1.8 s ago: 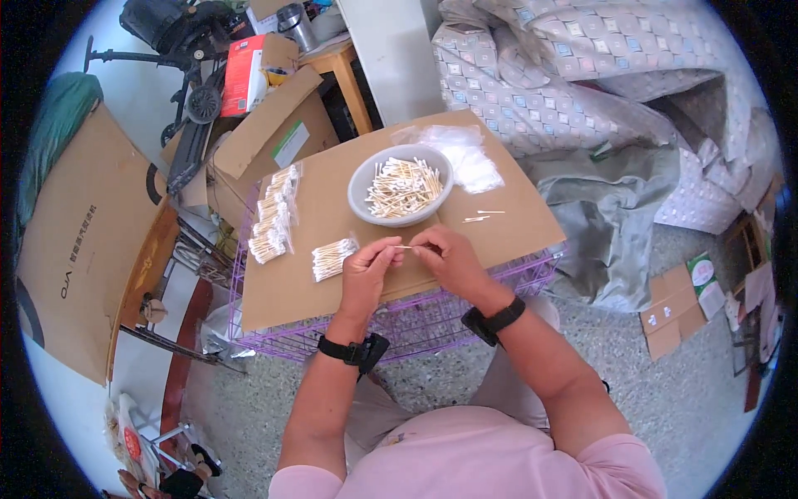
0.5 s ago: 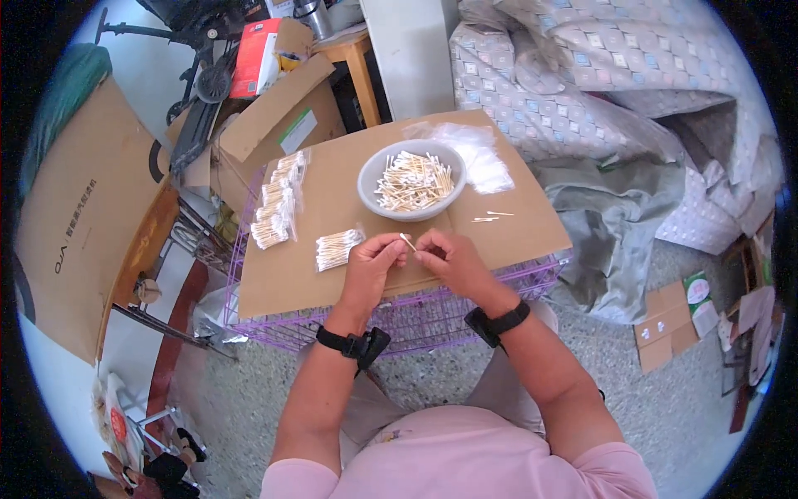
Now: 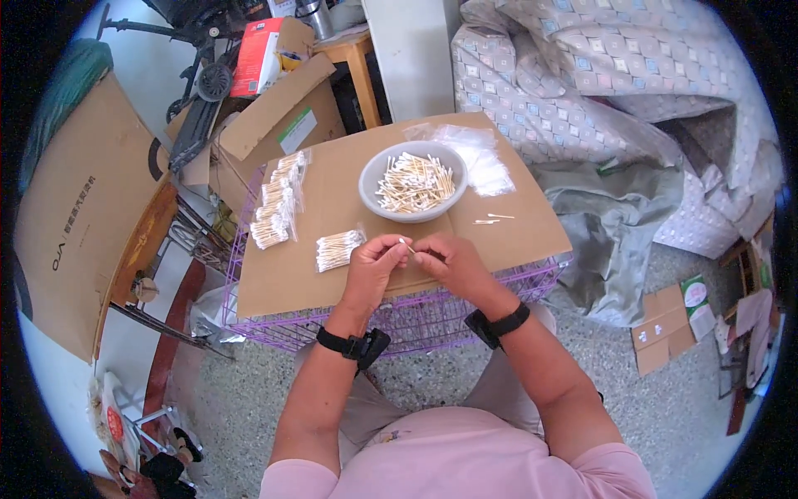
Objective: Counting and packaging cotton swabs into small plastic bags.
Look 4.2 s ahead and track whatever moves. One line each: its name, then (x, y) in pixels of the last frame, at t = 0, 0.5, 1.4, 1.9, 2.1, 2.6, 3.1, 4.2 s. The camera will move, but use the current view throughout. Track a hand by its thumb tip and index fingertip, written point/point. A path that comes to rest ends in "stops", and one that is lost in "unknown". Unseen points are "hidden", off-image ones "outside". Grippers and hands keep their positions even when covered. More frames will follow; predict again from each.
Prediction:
small bunch of cotton swabs: (410, 248) (410, 250) (413, 251) (420, 249) (419, 248) (416, 244) (404, 231) (401, 237)
wooden cotton swab: hidden hidden hidden hidden (431, 175) (446, 193) (447, 227) (441, 234)
left hand: (402, 246)/(407, 242) (402, 246)/(407, 243) (409, 242)/(415, 244) (416, 239)/(420, 243) (416, 239)/(421, 243) (413, 237)/(421, 240) (417, 231)/(421, 229) (423, 237)/(425, 237)
right hand: (419, 259)/(422, 254) (418, 261)/(423, 256) (450, 206)/(448, 200) (439, 174)/(432, 174) (433, 175)/(430, 175) (447, 189)/(445, 189) (458, 217)/(454, 216) (438, 238)/(435, 239)

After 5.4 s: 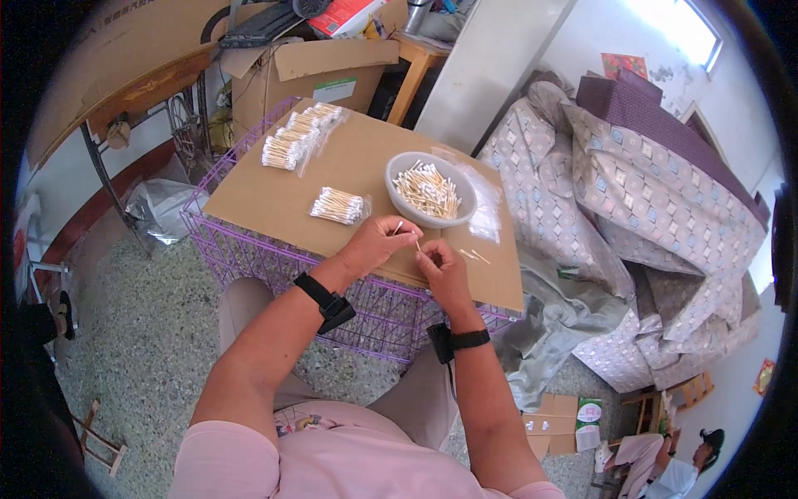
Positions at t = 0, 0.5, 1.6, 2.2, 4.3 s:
left hand: (417, 235)/(420, 236) (419, 240)/(419, 240) (419, 241)/(419, 241) (417, 239)/(419, 240) (428, 220)/(432, 227)
right hand: (419, 254)/(422, 256) (429, 251)/(433, 251) (418, 256)/(424, 259) (417, 257)/(417, 254) (440, 255)/(439, 254)

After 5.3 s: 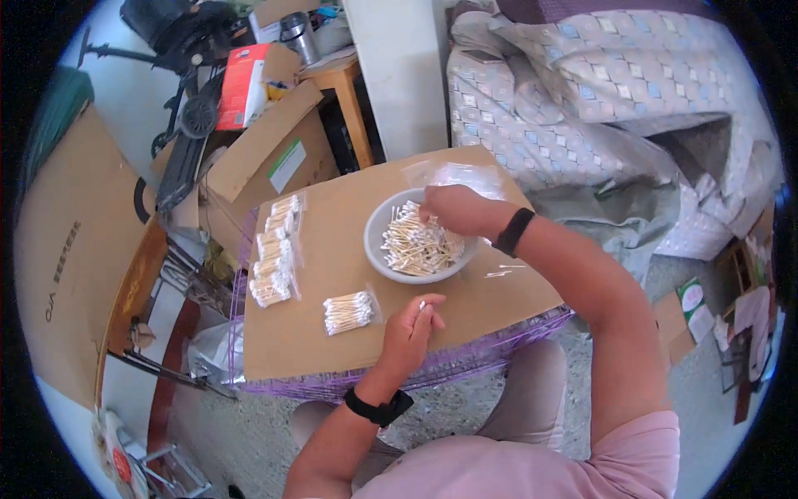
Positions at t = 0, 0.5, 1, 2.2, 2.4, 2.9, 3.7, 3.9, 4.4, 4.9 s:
small bunch of cotton swabs: (420, 308) (417, 309) (401, 308) (400, 320) (391, 320) (403, 325) (398, 325) (406, 324) (416, 322) (404, 323)
wooden cotton swab: hidden hidden (458, 273) (445, 313) (431, 319) (429, 321) (430, 318) (442, 316) (445, 316) (434, 322)
left hand: (430, 308)/(440, 300) (428, 308)/(439, 302) (420, 306)/(427, 297) (429, 317)/(430, 315) (411, 312)/(419, 310) (429, 320)/(431, 316) (424, 319)/(426, 312) (429, 320)/(431, 314) (441, 323)/(437, 321) (429, 319)/(431, 314)
right hand: (430, 216)/(431, 214) (432, 232)/(433, 231) (465, 269)/(462, 266) (442, 319)/(443, 317) (438, 328)/(441, 324) (438, 330)/(442, 324) (442, 323)/(445, 318) (447, 320)/(448, 316) (445, 322)/(447, 317) (437, 330)/(441, 323)

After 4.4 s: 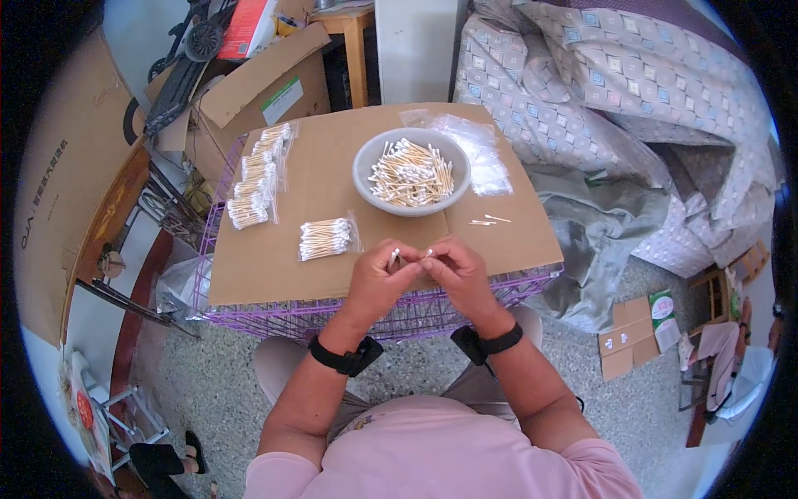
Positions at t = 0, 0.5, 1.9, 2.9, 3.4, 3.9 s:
small bunch of cotton swabs: (394, 258) (381, 257) (371, 253) (384, 256) (380, 257) (376, 256)
wooden cotton swab: (424, 256) (412, 260) (407, 254) (429, 254) (411, 260) (407, 258)
left hand: (419, 263)/(415, 261) (408, 256)/(411, 252) (397, 253)/(401, 248) (413, 257)/(414, 254) (405, 256)/(409, 250) (400, 255)/(405, 251)

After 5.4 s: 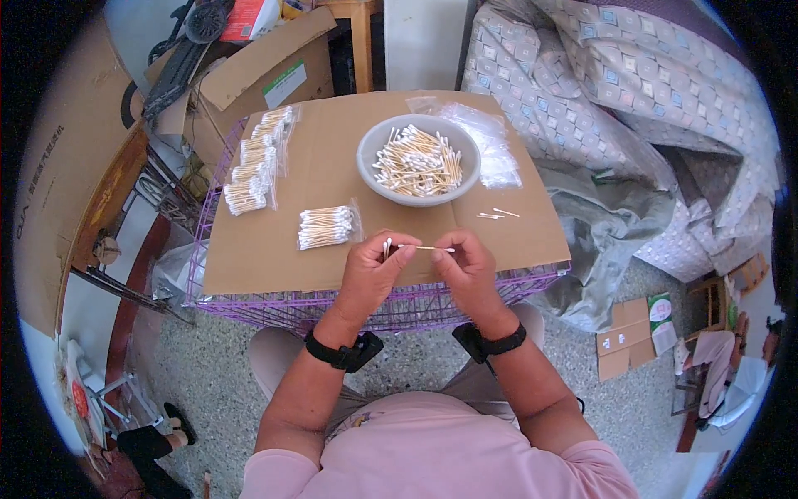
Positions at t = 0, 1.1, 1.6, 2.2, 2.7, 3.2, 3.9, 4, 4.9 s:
wooden cotton swab: (426, 248) (418, 250) (411, 249) stops
right hand: (434, 252)/(440, 250) (419, 261)/(424, 256) stops

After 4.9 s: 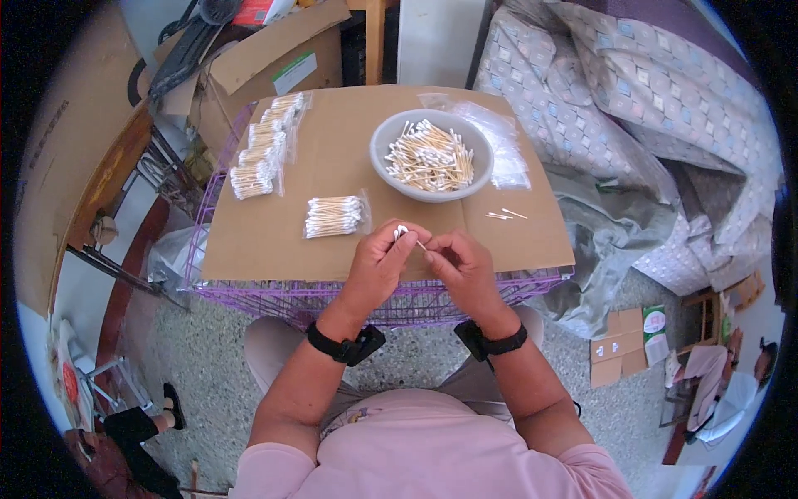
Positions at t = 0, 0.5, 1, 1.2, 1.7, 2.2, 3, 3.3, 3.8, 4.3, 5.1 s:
small bunch of cotton swabs: (398, 235) (403, 232) (368, 217) (373, 214) (392, 241) (395, 249) (381, 238) (393, 253) (403, 321) (394, 332) (396, 337)
wooden cotton swab: hidden hidden hidden hidden hidden hidden hidden (450, 277) (433, 339) (429, 335) (441, 342)
left hand: (413, 235)/(423, 237) (416, 233)/(432, 233) (380, 215)/(403, 223) (382, 212)/(403, 219) (401, 240)/(416, 244) (403, 247)/(418, 249) (392, 237)/(407, 240) (417, 255)/(432, 246) (433, 325)/(439, 330) (429, 336)/(435, 332) (429, 357)/(432, 349)
right hand: (429, 256)/(434, 250) (428, 256)/(433, 249) (471, 238)/(470, 231) (486, 197)/(483, 188) (462, 165)/(461, 160) (445, 169)/(450, 166) (449, 162)/(449, 170) (451, 279)/(440, 283) (434, 345)/(430, 344) (437, 347)/(438, 345) (447, 355)/(451, 349)

